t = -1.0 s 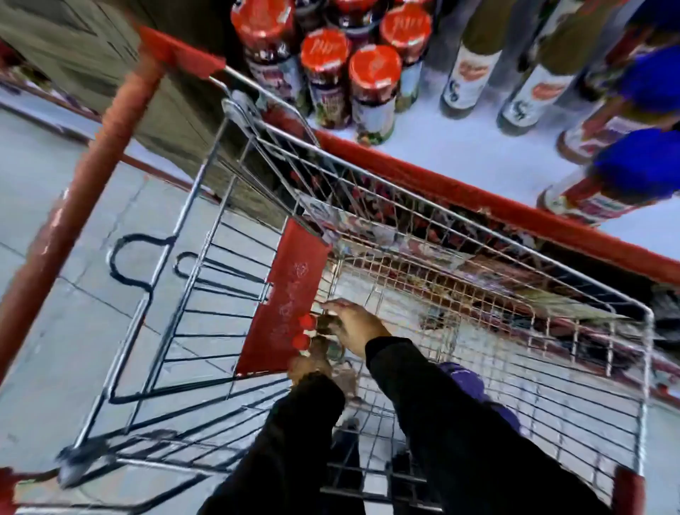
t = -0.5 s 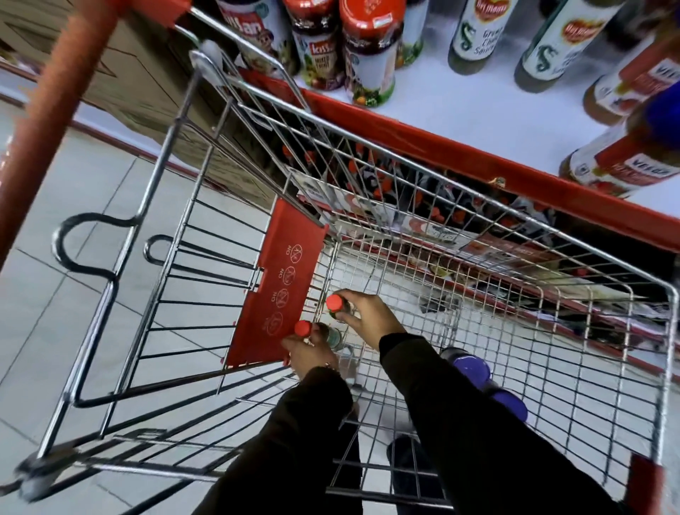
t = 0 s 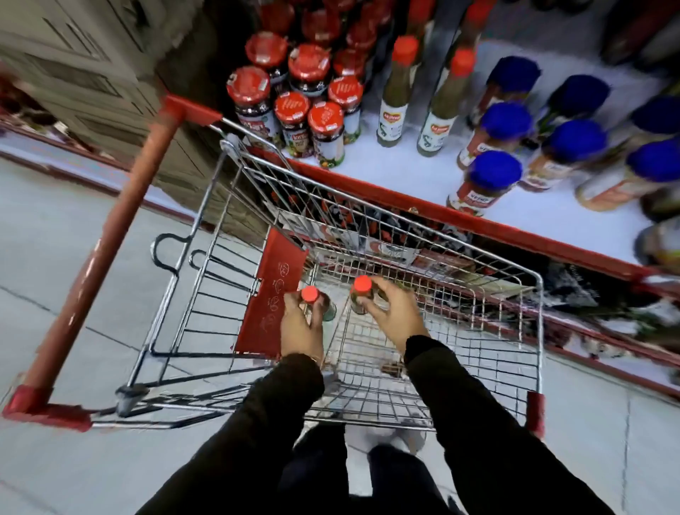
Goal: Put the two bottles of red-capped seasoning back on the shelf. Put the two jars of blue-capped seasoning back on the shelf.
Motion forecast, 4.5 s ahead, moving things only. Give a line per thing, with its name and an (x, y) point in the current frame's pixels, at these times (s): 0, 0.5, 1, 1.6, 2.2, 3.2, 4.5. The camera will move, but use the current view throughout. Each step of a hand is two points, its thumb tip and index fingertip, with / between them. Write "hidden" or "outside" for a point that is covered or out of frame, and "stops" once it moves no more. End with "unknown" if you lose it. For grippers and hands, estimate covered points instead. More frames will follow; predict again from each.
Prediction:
red-capped green sauce bottle: (320, 304) (361, 218) (381, 131) (380, 137) (383, 144) stops
red-capped green sauce bottle: (361, 296) (415, 221) (435, 145) (433, 154) stops
blue-capped jar with dark contents: (419, 354) (419, 354) (419, 354) (419, 354) (419, 354) (419, 343) (566, 196)
blue-capped jar with orange label: (447, 377) (447, 377) (447, 377) (447, 377) (447, 377) (464, 357) (658, 221)
left hand: (317, 300)/(305, 298) (363, 201)/(355, 180) (387, 106)/(383, 94) (391, 122)/(383, 105) (421, 290)/(413, 264) (423, 362)/(412, 334) (595, 211)/(562, 180)
right hand: (358, 299)/(366, 276) (415, 216)/(425, 202) (433, 137)/(447, 121) (434, 163)/(459, 134) (465, 343)/(474, 316) (452, 372)/(467, 351) (640, 237)/(669, 214)

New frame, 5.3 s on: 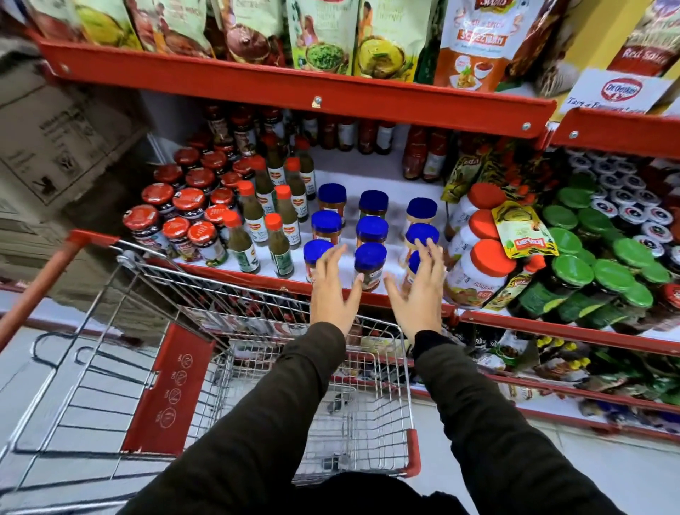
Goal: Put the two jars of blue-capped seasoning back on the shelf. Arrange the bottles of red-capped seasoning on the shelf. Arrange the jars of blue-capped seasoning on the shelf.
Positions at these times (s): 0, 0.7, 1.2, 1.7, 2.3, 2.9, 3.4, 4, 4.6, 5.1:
left hand: (360, 276)/(344, 247) (233, 239)/(219, 212) (237, 235)/(227, 228) (231, 237)/(230, 221) (227, 235)/(229, 221) (239, 233)/(219, 231) (252, 247)/(235, 249) (337, 250)/(349, 266) unknown
right hand: (388, 273)/(418, 243) (264, 234)/(284, 226) (267, 242)/(272, 231) (265, 238)/(271, 225) (266, 239)/(272, 226) (266, 240)/(273, 229) (323, 243)/(319, 232) (402, 243)/(385, 243) unknown

